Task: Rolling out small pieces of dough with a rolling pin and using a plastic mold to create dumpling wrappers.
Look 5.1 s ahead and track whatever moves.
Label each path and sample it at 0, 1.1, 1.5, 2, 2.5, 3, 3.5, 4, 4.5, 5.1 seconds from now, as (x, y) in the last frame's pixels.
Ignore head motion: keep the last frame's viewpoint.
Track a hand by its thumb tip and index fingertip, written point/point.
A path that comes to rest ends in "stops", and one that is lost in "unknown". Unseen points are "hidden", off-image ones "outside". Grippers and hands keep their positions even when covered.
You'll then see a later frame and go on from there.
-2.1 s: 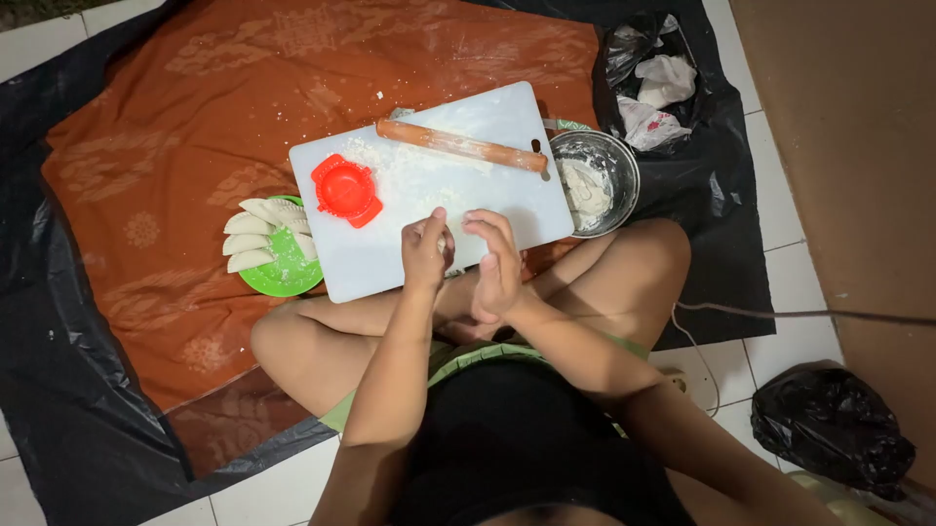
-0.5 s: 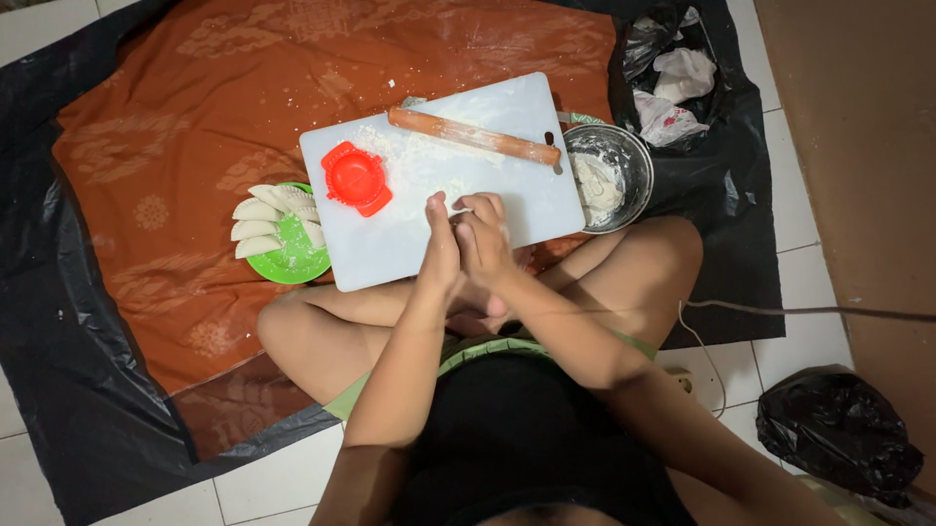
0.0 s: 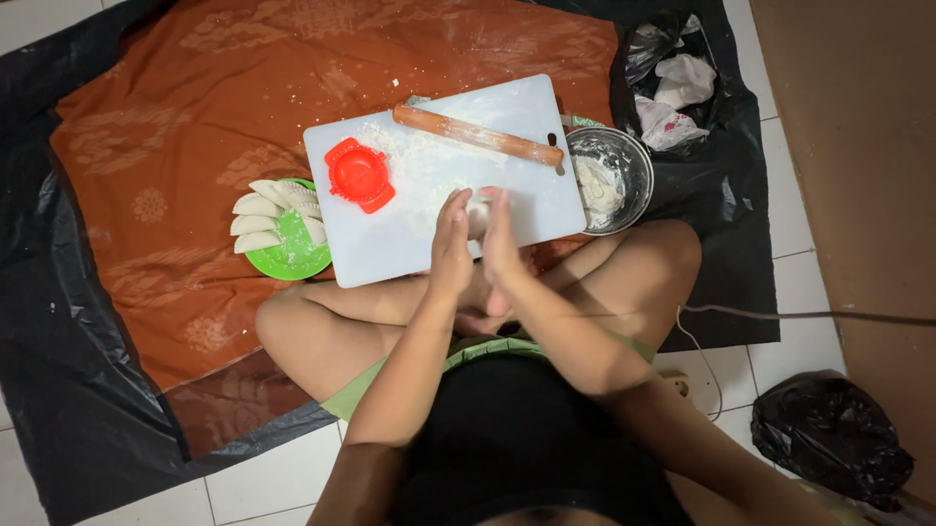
small white dough ball: (477, 218) (483, 218) (485, 222) (487, 228) (467, 232) (447, 235) (502, 228) (426, 233) (444, 226) (466, 217)
left hand: (447, 209)/(454, 191) (445, 213)/(458, 191) (439, 200)/(441, 226) (424, 201)/(451, 186) (434, 202)/(435, 194) (422, 194)/(454, 201) (435, 211)/(457, 205) (397, 211)/(427, 216) (422, 205)/(428, 195) (467, 214)/(456, 186)
right hand: (506, 192)/(479, 188) (497, 179)/(482, 205) (505, 238)/(469, 227) (465, 211)/(476, 225) (491, 222)/(464, 187) (466, 252)/(433, 217) (470, 219)/(495, 222) (496, 243)/(462, 198) (458, 227)/(440, 232) (503, 194)/(470, 184)

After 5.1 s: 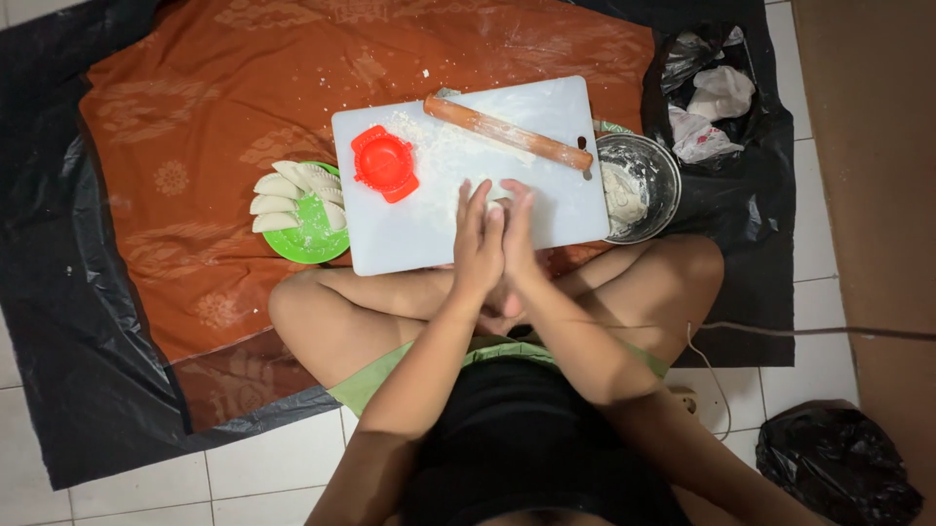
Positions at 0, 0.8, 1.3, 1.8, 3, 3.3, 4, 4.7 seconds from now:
small white dough ball: (496, 212) (509, 222) (482, 207) (480, 231) (488, 240) (518, 220) (445, 215) (500, 225)
left hand: (498, 209)/(489, 179) (468, 196)/(471, 183) (483, 206)/(484, 193) (457, 195)/(476, 207) (458, 186)/(476, 198) (465, 188)/(494, 191) (456, 190)/(456, 206) (435, 189)/(457, 189)
right hand: (536, 192)/(502, 179) (492, 201)/(489, 221) (522, 204)/(494, 173) (507, 244)/(470, 210) (513, 243)/(473, 214) (489, 203)/(507, 223) (527, 225)/(482, 197) (478, 227)/(484, 215)

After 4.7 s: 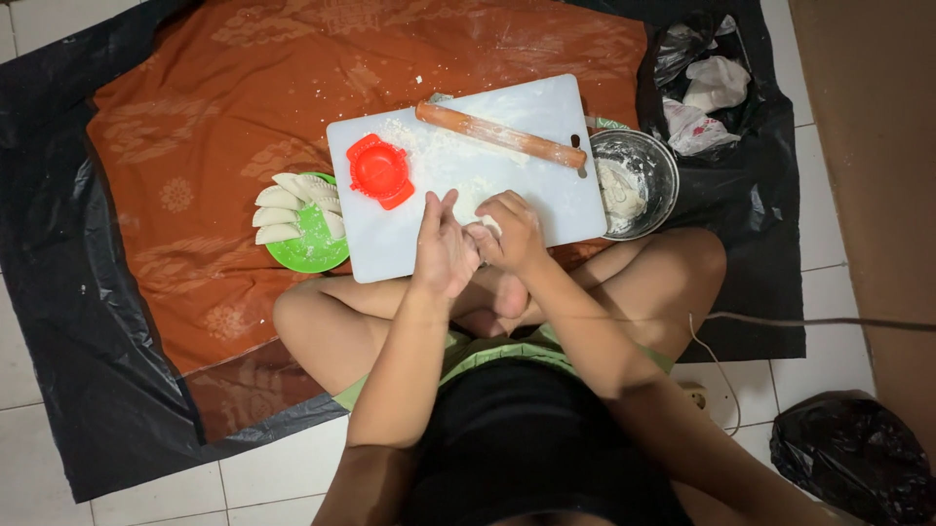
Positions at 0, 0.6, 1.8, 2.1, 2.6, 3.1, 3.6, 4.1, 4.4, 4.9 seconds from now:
small white dough ball: (491, 225) (457, 217) (499, 218) (493, 223) (480, 232) (508, 217) (488, 209) (474, 230) (507, 228) (451, 213)
left hand: (425, 193)/(450, 191) (463, 197)/(456, 181) (476, 206)/(472, 188) (434, 185)/(446, 186) (446, 185)/(485, 209) (451, 205)/(470, 195) (494, 211)/(485, 180) (446, 187)/(472, 196) (451, 191)/(470, 200) (459, 194)/(461, 191)
right hand: (469, 228)/(476, 216) (513, 202)/(493, 179) (519, 184)/(499, 197) (520, 240)/(493, 194) (498, 246)/(465, 214) (486, 198)/(496, 218) (512, 201)/(511, 188) (491, 243)/(463, 206) (480, 214)/(497, 228) (514, 215)/(490, 180)

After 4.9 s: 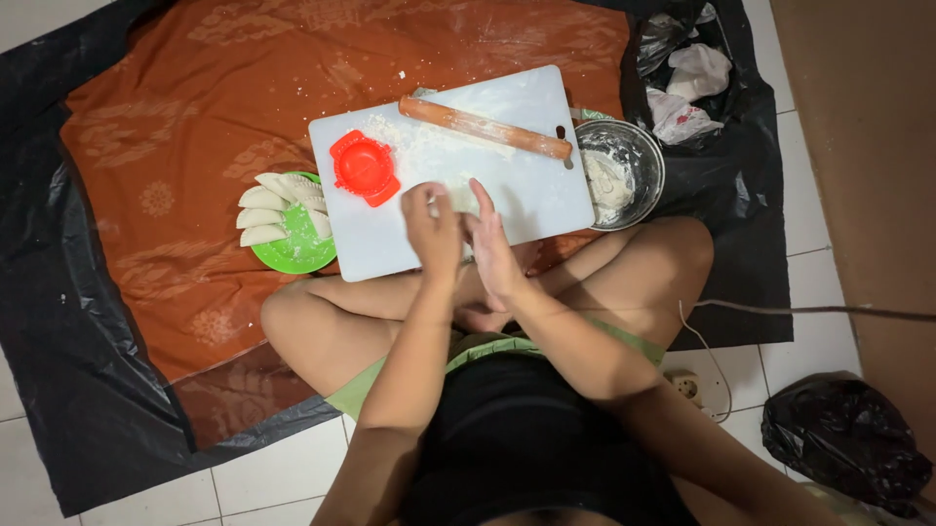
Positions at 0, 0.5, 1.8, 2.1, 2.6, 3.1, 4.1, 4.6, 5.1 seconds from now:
small white dough ball: (434, 212) (457, 237) (452, 224) (488, 221) (432, 212) (453, 221) (484, 230) (498, 234) (428, 222)
left hand: (442, 193)/(444, 190) (414, 185)/(443, 200) (424, 187)/(452, 194) (427, 201)/(455, 196) (439, 193)/(441, 192) (431, 195)/(445, 200) (436, 205)/(445, 222) (436, 208)/(472, 206) (435, 198)/(434, 191)
right hand: (496, 212)/(472, 177) (473, 231)/(442, 218) (464, 243)/(439, 211) (460, 210)/(475, 225) (485, 228)/(462, 184) (469, 249)/(445, 218) (484, 266)/(458, 229) (467, 223)/(487, 238) (488, 240)/(465, 202)

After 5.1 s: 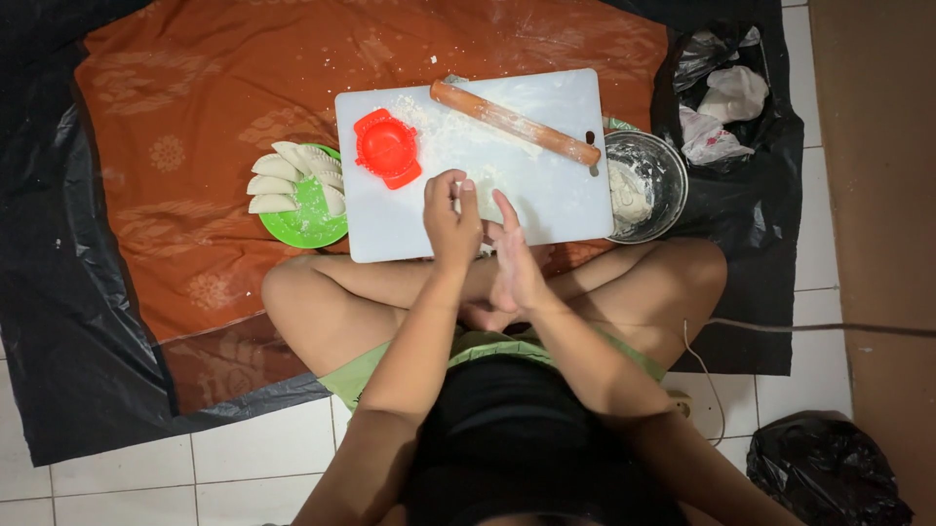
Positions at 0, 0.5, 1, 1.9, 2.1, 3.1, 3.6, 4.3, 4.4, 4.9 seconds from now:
small white dough ball: (458, 206) (501, 231) (543, 222) (485, 226) (502, 238) (562, 217) (482, 219) (522, 219) (530, 216) (479, 203)
left hand: (468, 183)/(467, 175) (452, 174)/(465, 182) (474, 195)/(490, 187) (449, 173)/(473, 179) (426, 181)/(451, 189) (491, 218)/(507, 207) (502, 193)/(501, 209) (484, 196)/(501, 201) (473, 190)/(485, 185) (498, 181)/(496, 196)
right hand: (520, 229)/(498, 191) (505, 233)/(485, 217) (510, 208)/(537, 230) (506, 232)/(467, 205) (514, 220)/(484, 226) (533, 202)/(551, 190) (568, 243)/(535, 196) (495, 214)/(513, 220) (495, 214)/(516, 222) (562, 224)/(527, 201)

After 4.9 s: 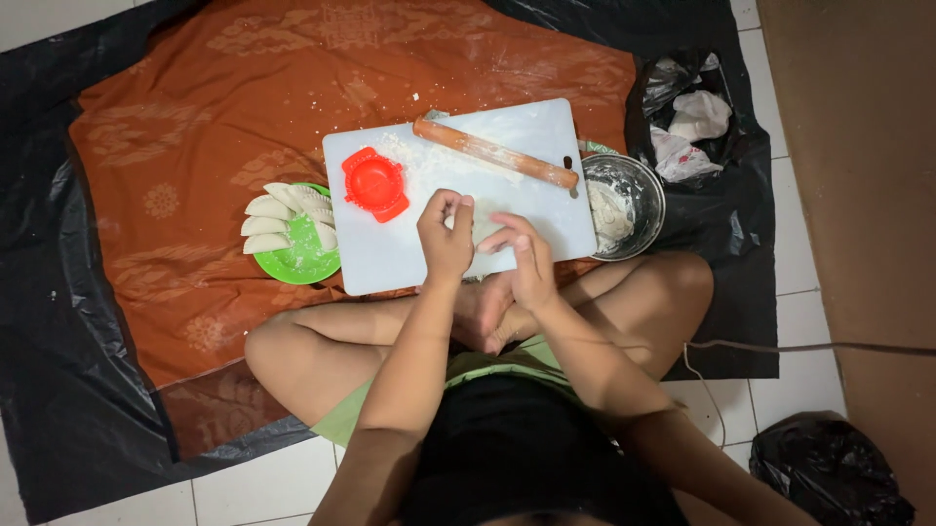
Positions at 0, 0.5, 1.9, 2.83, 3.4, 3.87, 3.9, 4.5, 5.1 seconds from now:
small white dough ball: (449, 221) hidden (474, 231) hidden hidden (472, 216) stops
left hand: (466, 199)/(465, 213) (453, 191)/(459, 195) (423, 199)/(457, 207) (368, 219)/(366, 216) (371, 217)/(374, 219) (401, 218)/(395, 221) (401, 217)/(395, 220) (403, 203)/(395, 210) (324, 145)/(321, 156)
right hand: (527, 234)/(494, 215) (491, 215)/(478, 227) (458, 227)/(468, 225) (456, 246)/(452, 218) (433, 226)/(425, 215) (502, 201)/(506, 190) (511, 198)/(515, 191) (593, 141)/(594, 136) (619, 81)/(618, 105)

